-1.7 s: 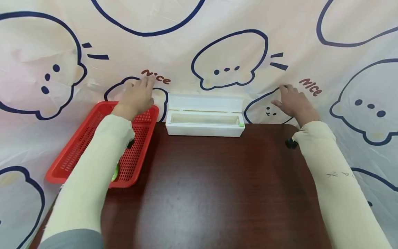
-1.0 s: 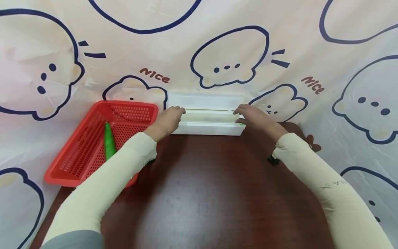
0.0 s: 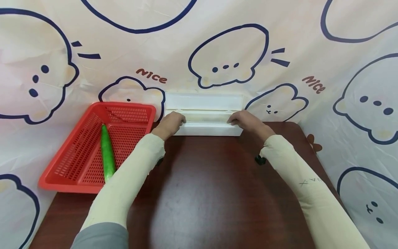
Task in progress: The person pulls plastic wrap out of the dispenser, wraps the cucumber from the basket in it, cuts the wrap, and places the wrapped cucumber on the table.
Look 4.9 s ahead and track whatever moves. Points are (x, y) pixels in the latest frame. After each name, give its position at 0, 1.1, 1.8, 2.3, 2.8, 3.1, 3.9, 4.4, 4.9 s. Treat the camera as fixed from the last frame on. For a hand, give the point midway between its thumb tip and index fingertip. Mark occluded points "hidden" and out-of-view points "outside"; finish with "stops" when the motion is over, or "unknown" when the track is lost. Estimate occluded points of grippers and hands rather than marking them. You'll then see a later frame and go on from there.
left hand: (178, 123) (186, 122) (182, 120) (182, 115) (180, 116) (177, 116) (175, 118) stops
right hand: (226, 123) (225, 117) (225, 114) (225, 113) (225, 115) (225, 116) stops

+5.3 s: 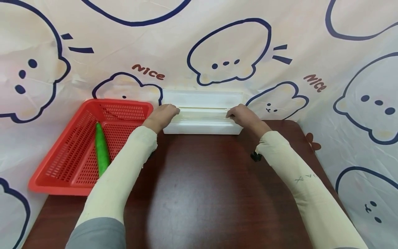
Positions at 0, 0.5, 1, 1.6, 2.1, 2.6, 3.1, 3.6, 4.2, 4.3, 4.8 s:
clear plastic wrap sheet: (203, 116) (203, 116) (203, 114) (203, 114) (204, 113) (204, 112) (204, 110) (204, 108) (204, 105) stops
left hand: (171, 116) (171, 114) (169, 113) (170, 112) (169, 110) (168, 110) (167, 108) (166, 104) (164, 98) (164, 96) (163, 93)
right hand: (224, 117) (226, 115) (228, 113) (229, 113) (230, 111) (231, 110) (232, 108) (234, 105) (236, 100) (237, 99) (239, 98)

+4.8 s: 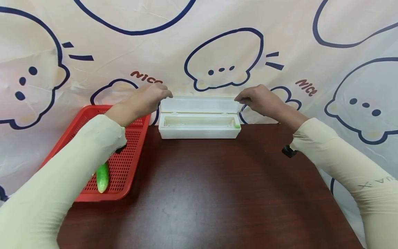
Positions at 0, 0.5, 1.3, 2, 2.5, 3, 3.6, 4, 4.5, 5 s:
clear plastic wrap sheet: (202, 108) (202, 108) (202, 108) (202, 116) (202, 132) (201, 153) (201, 161) stops
left hand: (162, 98) (161, 100) (158, 99) (158, 112) (159, 143) (160, 179) (163, 191) stops
right hand: (235, 102) (236, 101) (240, 102) (244, 113) (247, 139) (242, 170) (233, 183) (230, 185) stops

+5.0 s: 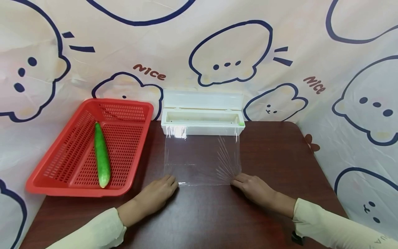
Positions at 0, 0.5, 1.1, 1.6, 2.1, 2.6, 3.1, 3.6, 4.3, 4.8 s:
green cucumber: (102, 155) (102, 155) (102, 155) (102, 155) (102, 155) (102, 155) (104, 152) (108, 144) (123, 112) (141, 105)
left hand: (167, 187) (166, 185) (166, 188) (137, 154) (85, 150) (95, 150) (95, 157) (103, 154) (112, 126) (129, 119)

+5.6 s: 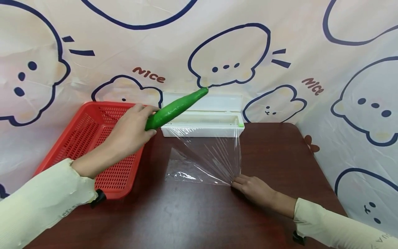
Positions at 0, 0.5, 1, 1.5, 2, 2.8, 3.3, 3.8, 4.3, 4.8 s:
green cucumber: (170, 113) (189, 120) (201, 134) (207, 146) (208, 156) (207, 164) stops
left hand: (153, 121) (170, 125) (184, 135) (194, 147) (195, 155) (196, 163) (196, 165) (197, 164) (194, 166) (191, 170)

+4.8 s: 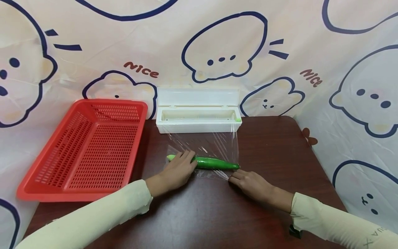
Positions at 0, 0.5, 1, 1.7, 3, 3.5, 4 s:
left hand: (188, 168) (185, 173) (181, 171) (183, 170) (178, 172) stops
right hand: (229, 181) (229, 181) (230, 180) (230, 180) (230, 177) (229, 171) (230, 173)

